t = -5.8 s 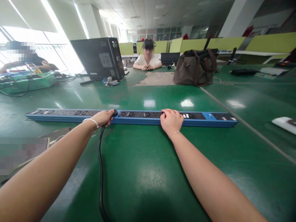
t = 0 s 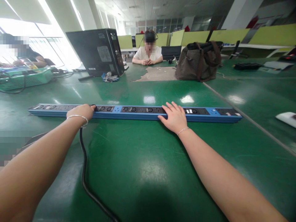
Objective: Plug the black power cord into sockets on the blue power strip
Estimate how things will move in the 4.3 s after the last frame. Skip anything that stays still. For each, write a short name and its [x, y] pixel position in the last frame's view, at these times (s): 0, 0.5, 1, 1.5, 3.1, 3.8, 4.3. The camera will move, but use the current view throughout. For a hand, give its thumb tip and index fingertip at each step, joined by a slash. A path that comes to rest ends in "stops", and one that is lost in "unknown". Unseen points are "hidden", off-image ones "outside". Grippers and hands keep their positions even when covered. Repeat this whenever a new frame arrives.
black power cord with plug: [85, 165] [88, 164] [92, 163] [96, 162] hidden [102, 164] [100, 164]

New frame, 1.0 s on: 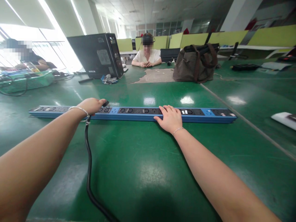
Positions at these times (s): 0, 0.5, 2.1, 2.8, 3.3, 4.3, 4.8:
black power cord with plug: [89, 164] [93, 162] hidden [99, 164] [97, 164] [100, 160] [124, 162]

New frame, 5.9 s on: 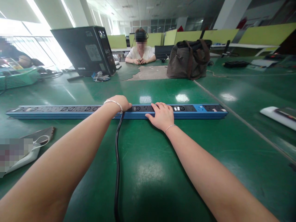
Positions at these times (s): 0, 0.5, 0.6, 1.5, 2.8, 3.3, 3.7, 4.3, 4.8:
black power cord with plug: [118, 160] [121, 162] [121, 162] [121, 161] [122, 153] [124, 155] [125, 154] [120, 150] [165, 155]
left hand: [131, 105]/[124, 105] [132, 106]/[125, 108] [132, 107]/[125, 108] [132, 107]/[125, 108] [121, 106]/[125, 105] unknown
right hand: [146, 113]/[152, 105] [147, 114]/[152, 105] [147, 114]/[152, 105] [146, 114]/[152, 105] [124, 111]/[124, 106] [128, 111]/[125, 103] [128, 109]/[125, 103] [122, 106]/[119, 98] [160, 99]/[160, 92]

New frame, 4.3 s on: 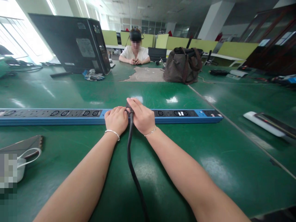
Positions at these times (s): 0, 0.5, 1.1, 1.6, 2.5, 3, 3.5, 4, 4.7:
black power cord with plug: [129, 159] [176, 160] [188, 162] [187, 163] [182, 162] [181, 161] [182, 162] [182, 159] [182, 159]
right hand: [130, 111]/[126, 102] [169, 105]/[168, 98] [172, 111]/[171, 105] [171, 113]/[168, 106] [169, 114]/[167, 108] [169, 115]/[167, 108] [169, 114]/[166, 108] [169, 112]/[168, 107] [168, 111]/[168, 106]

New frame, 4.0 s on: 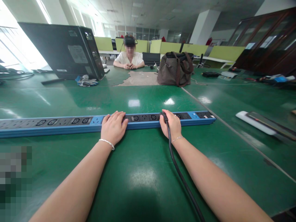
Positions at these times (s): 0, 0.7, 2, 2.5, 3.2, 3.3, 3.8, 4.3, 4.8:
black power cord with plug: [176, 165] [177, 164] [191, 160] [206, 163] [206, 164] [206, 164] [205, 164] [206, 166] [215, 170]
left hand: [126, 119]/[126, 114] [133, 122]/[129, 114] [132, 124]/[133, 115] stops
right hand: [161, 116]/[161, 111] [161, 115]/[161, 109] [177, 102]/[171, 101] [186, 105]/[188, 109] [186, 107]/[187, 111] [185, 108]/[186, 111] [184, 112]/[184, 110] [194, 110]/[193, 106] [189, 113]/[188, 112]

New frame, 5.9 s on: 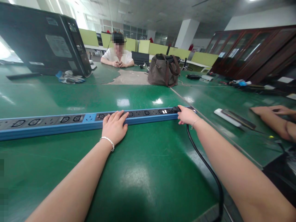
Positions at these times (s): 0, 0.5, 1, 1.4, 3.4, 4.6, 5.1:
black power cord with plug: [205, 162] [214, 163] [178, 110] [208, 158] [215, 150] [236, 194] [205, 142]
right hand: [177, 111]/[176, 109] [177, 110]/[179, 112] [178, 110]/[179, 113] [182, 105]/[181, 111] [182, 111]/[182, 114] [183, 109]/[186, 108] [182, 108]/[181, 106]

